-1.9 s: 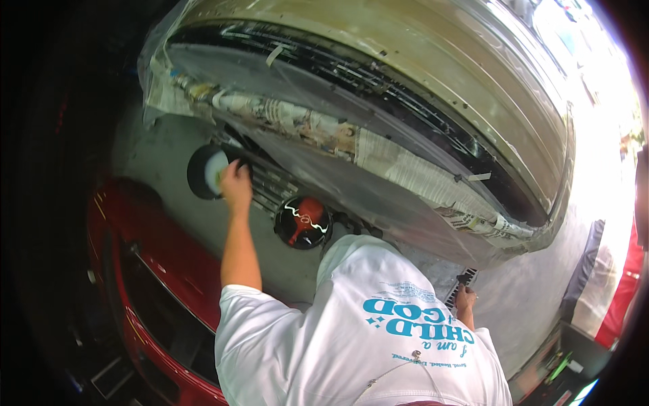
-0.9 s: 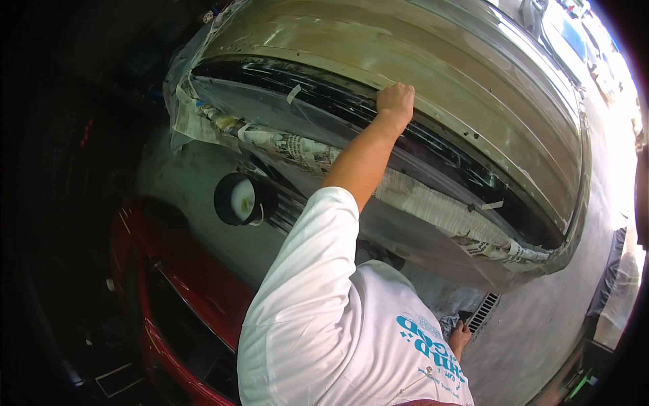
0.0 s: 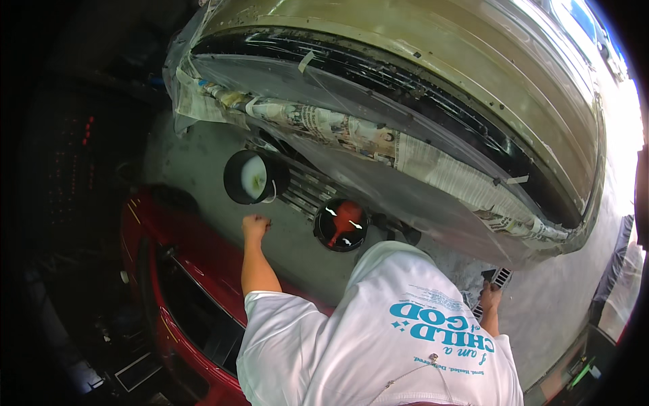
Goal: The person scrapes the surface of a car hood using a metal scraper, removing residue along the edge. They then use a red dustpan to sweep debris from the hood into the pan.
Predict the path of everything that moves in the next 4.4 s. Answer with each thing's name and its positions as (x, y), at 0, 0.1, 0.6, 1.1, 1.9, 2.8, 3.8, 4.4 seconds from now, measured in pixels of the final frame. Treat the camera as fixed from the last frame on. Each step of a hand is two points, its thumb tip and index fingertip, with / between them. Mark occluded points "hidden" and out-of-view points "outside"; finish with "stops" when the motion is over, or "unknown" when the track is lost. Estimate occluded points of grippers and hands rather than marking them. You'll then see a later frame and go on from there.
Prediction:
metal scraper: (490, 278) (493, 273) (493, 278) (476, 304) (485, 306) (491, 277) (480, 281) (481, 274)
left hand: (270, 214)/(267, 213) (267, 233)/(257, 227) (428, 98)/(377, 54) (436, 93)/(440, 83) (441, 71)/(434, 70) (280, 192)/(273, 186) (361, 93)/(356, 91) (401, 95)/(396, 85)
right hand: (485, 281)/(483, 289) (490, 276)/(488, 283) (489, 282)/(485, 288) (474, 305)/(471, 311) (484, 309)/(482, 312) (488, 280)/(486, 287) (477, 285)/(477, 290) (478, 279)/(478, 282)

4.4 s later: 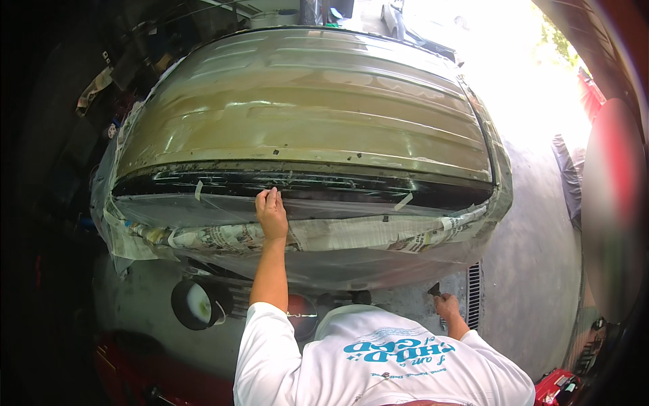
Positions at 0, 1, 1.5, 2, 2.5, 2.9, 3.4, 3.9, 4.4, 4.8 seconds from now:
metal scraper: (436, 292) (443, 296) (444, 315) (442, 315) (437, 329) (437, 319) (434, 300) (434, 293) (428, 300) (431, 302)
left hand: (278, 193)/(272, 186) (290, 179)/(287, 171) (321, 180)/(306, 165) (379, 184)/(367, 177) (360, 164)/(350, 156) (345, 167)/(344, 165) (266, 202)/(264, 206) (233, 304)/(222, 297) (364, 163)/(330, 166) (374, 169)/(362, 158)
right hand: (436, 298)/(439, 300) (442, 302)/(445, 305) (444, 320)/(445, 325) (440, 318)/(439, 324) (435, 332)/(434, 338) (436, 322)/(435, 328) (433, 303)/(433, 310) (434, 297)/(435, 304) (427, 304)/(428, 311) (430, 306)/(430, 311)

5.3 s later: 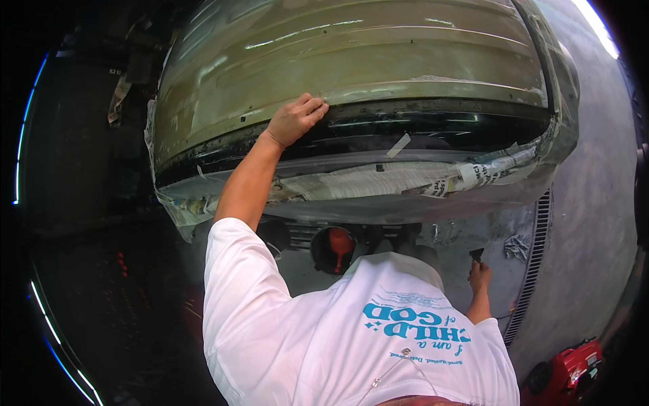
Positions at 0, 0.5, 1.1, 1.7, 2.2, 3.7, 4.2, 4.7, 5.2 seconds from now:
metal scraper: (477, 257) (471, 251) (470, 259) (477, 248) (556, 177) (569, 111) stops
left hand: (316, 111)/(328, 105) (384, 117)/(374, 114) (424, 119)/(434, 112) (419, 103)/(421, 102) (323, 182)/(325, 180) (278, 304)/(277, 302) (278, 302)/(278, 300) (292, 304)/(292, 302) (289, 291)/(288, 290)
right hand: (474, 260)/(472, 267) (468, 257)/(466, 262) (466, 264)/(465, 269) (473, 252)/(471, 259) (545, 184)/(552, 175) (478, 114)/(478, 103) (491, 115)/(495, 100) (377, 121)/(386, 114) (341, 123)/(342, 123)

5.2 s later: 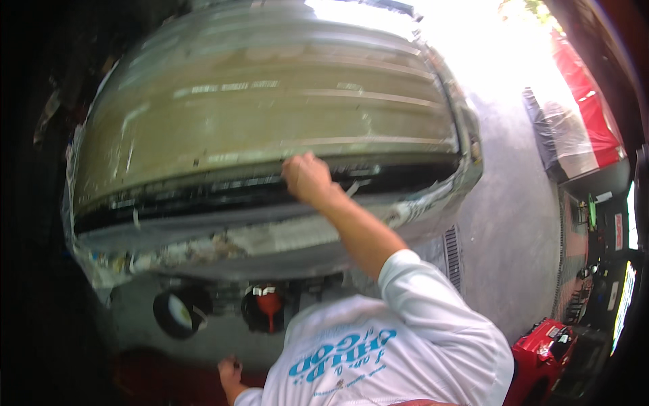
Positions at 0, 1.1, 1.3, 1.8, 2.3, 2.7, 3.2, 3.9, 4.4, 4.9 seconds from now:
left hand: (232, 356)/(230, 356) (208, 384)/(211, 384) (204, 377)/(203, 381) (196, 228)/(177, 216) (267, 154)/(247, 134) (261, 158)/(246, 136) stops
right hand: (290, 176)/(289, 176) (214, 351)/(200, 346) (244, 273)/(233, 264) (344, 162)/(362, 164) (412, 158)/(418, 155) (337, 174)/(345, 167) (393, 164)/(402, 169) (458, 161)/(456, 155) (432, 165)/(427, 155) (368, 181)/(371, 175)

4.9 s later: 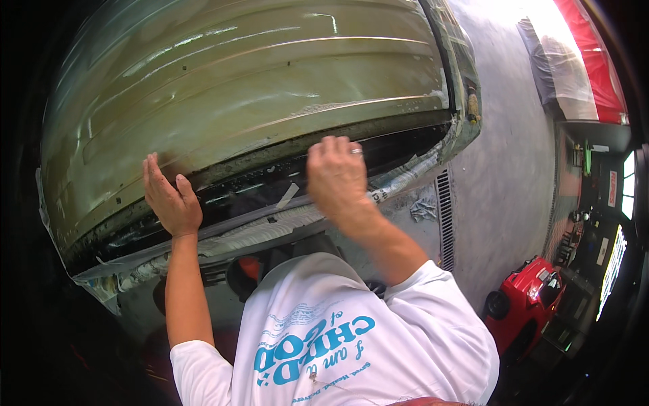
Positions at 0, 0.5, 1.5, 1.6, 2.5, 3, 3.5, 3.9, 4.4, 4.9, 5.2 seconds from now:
left hand: (177, 176)/(151, 154) (179, 177)/(153, 156) (183, 179)/(153, 158) (184, 180)/(154, 159) (167, 195)/(135, 172) (146, 205)/(116, 186) (202, 303)/(181, 294) (212, 337)/(202, 336) (216, 347)/(210, 344) (251, 368)/(246, 365) (278, 374)/(276, 371)
right hand: (318, 164)/(322, 153) (352, 150)/(361, 128) (280, 177)/(280, 155) (287, 179)/(288, 157) (204, 208)/(190, 196) (202, 187)/(190, 172) (188, 191)/(177, 179) (187, 179)/(186, 166) (189, 157)/(180, 146) (183, 148)/(178, 136) (181, 147)/(176, 135)

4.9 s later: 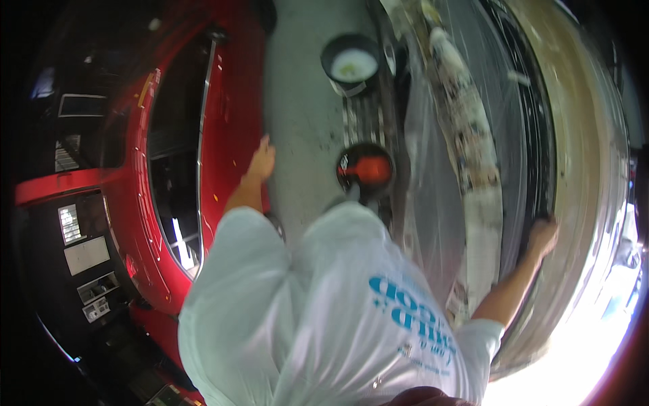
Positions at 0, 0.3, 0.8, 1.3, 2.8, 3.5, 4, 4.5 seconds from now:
left hand: (270, 147)/(267, 136) (247, 177)/(246, 170) (235, 146)/(234, 135) outside (510, 30)/(516, 38) outside outside outside
right hand: (545, 223)/(549, 214) (545, 220)/(549, 211) (544, 193)/(543, 189) (541, 136)/(544, 136) (508, 40)/(511, 39) (491, 3)/(492, 5) outside (423, 32)/(421, 33)

